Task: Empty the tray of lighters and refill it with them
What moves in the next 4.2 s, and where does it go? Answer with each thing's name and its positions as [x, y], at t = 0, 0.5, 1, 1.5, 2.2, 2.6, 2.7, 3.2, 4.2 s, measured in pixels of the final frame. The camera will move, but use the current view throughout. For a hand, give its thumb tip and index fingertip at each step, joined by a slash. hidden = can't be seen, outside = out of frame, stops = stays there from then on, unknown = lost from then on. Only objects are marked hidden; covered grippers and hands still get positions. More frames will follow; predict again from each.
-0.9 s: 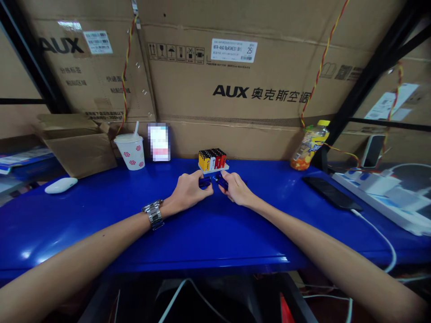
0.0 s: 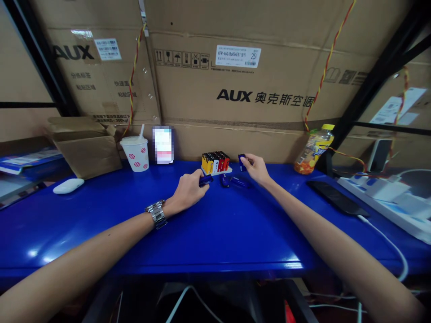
blue lighter: [242, 162] [231, 163] [232, 162] [240, 158] [237, 158] [231, 164] [230, 165] [229, 166] hidden
blue lighter: [206, 179] [204, 180] [205, 180] [206, 178] [197, 196] [194, 194] [195, 195] [202, 188] [196, 177]
blue lighter: [240, 182] [240, 182] [240, 182] [240, 182] [240, 182] [240, 182] [240, 182] [237, 175] [233, 163]
left hand: [204, 183]/[203, 181] [203, 183]/[203, 182] [204, 184]/[204, 182] [205, 183]/[204, 179] [202, 181]/[205, 177] [198, 205]/[197, 194] [199, 202]/[196, 195] [208, 177]/[206, 185] [202, 180]/[202, 178]
right hand: [241, 158]/[241, 161] [230, 162]/[229, 160] [234, 158]/[232, 160] [233, 155]/[235, 164] [240, 156]/[244, 158] [229, 166]/[231, 163] [230, 167]/[229, 160] [235, 183]/[244, 179] [229, 163]/[229, 159]

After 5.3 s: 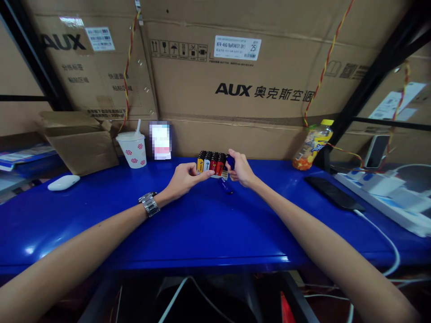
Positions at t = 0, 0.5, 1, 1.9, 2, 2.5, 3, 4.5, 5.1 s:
blue lighter: [193, 171] [202, 173] [198, 173] [201, 175] [203, 180] [203, 180] hidden [212, 183] [228, 163]
left hand: [211, 171]/[193, 177] [202, 163]/[198, 176] [194, 161]/[194, 173] [199, 164]/[198, 177] [199, 164]/[197, 177] [201, 166]/[198, 177] [202, 167]/[201, 174] [206, 171]/[203, 178] [205, 170]/[204, 178]

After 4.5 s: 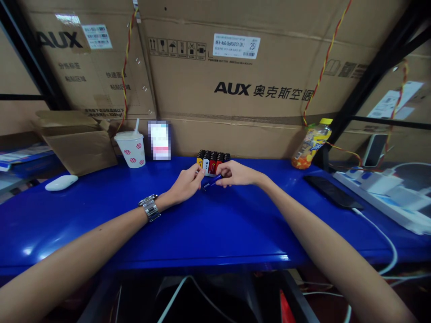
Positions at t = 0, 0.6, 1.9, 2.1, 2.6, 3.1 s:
blue lighter: [211, 182] [227, 163] [235, 158] [237, 158] [222, 166] [224, 168]
right hand: [218, 187]/[222, 182] [222, 156]/[226, 155] [234, 144]/[229, 156] [237, 141]/[230, 156] [220, 159]/[223, 159] [222, 161]/[224, 158]

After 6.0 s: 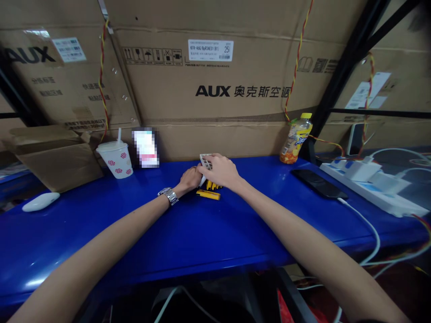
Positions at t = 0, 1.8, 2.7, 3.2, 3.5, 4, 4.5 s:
white grid lighter tray: [206, 164] hidden [201, 164] [201, 177] stops
red lighter: hidden hidden [181, 178] [181, 178] [181, 178] [174, 175] [172, 174]

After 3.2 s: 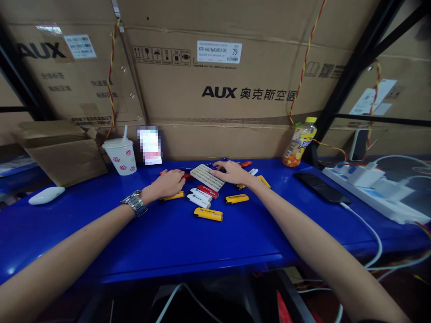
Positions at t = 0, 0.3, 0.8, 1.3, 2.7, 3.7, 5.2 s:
red lighter: [187, 176] [187, 176] [184, 174] [185, 172] [177, 167] [181, 171] [185, 155]
red lighter: hidden hidden hidden [231, 167] [230, 166] [225, 157] [223, 163]
right hand: [212, 173]/[211, 167] [213, 186]/[209, 171] [216, 169]/[211, 166] [232, 171]/[228, 165] [235, 168]/[229, 166] [219, 157]/[222, 160] [224, 147]/[221, 166]

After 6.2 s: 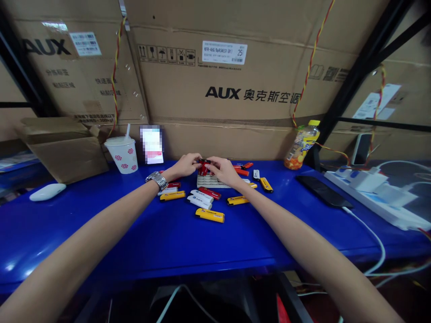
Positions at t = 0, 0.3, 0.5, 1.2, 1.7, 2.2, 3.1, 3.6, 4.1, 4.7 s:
red lighter: [209, 193] [209, 193] [209, 193] [209, 193] [208, 193] [208, 177] [220, 159] [224, 164] [220, 164] [215, 165]
red lighter: [174, 185] [174, 185] [174, 185] [174, 185] [171, 185] [176, 183] [187, 168] [189, 167] [187, 166] [192, 166]
left hand: [201, 165]/[202, 164] [199, 167]/[201, 164] [198, 168]/[201, 164] [186, 168]/[187, 168] [163, 189]/[162, 185] [174, 188]/[173, 184] [195, 172]/[191, 172] [194, 160]/[193, 169] [196, 168]/[191, 166] [197, 165]/[196, 165]
right hand: [205, 165]/[203, 164] [204, 169]/[202, 166] [206, 170]/[205, 168] [210, 186]/[214, 183] [209, 193]/[217, 194] [211, 183]/[213, 182] [216, 161]/[217, 158] [225, 147]/[223, 166] unknown

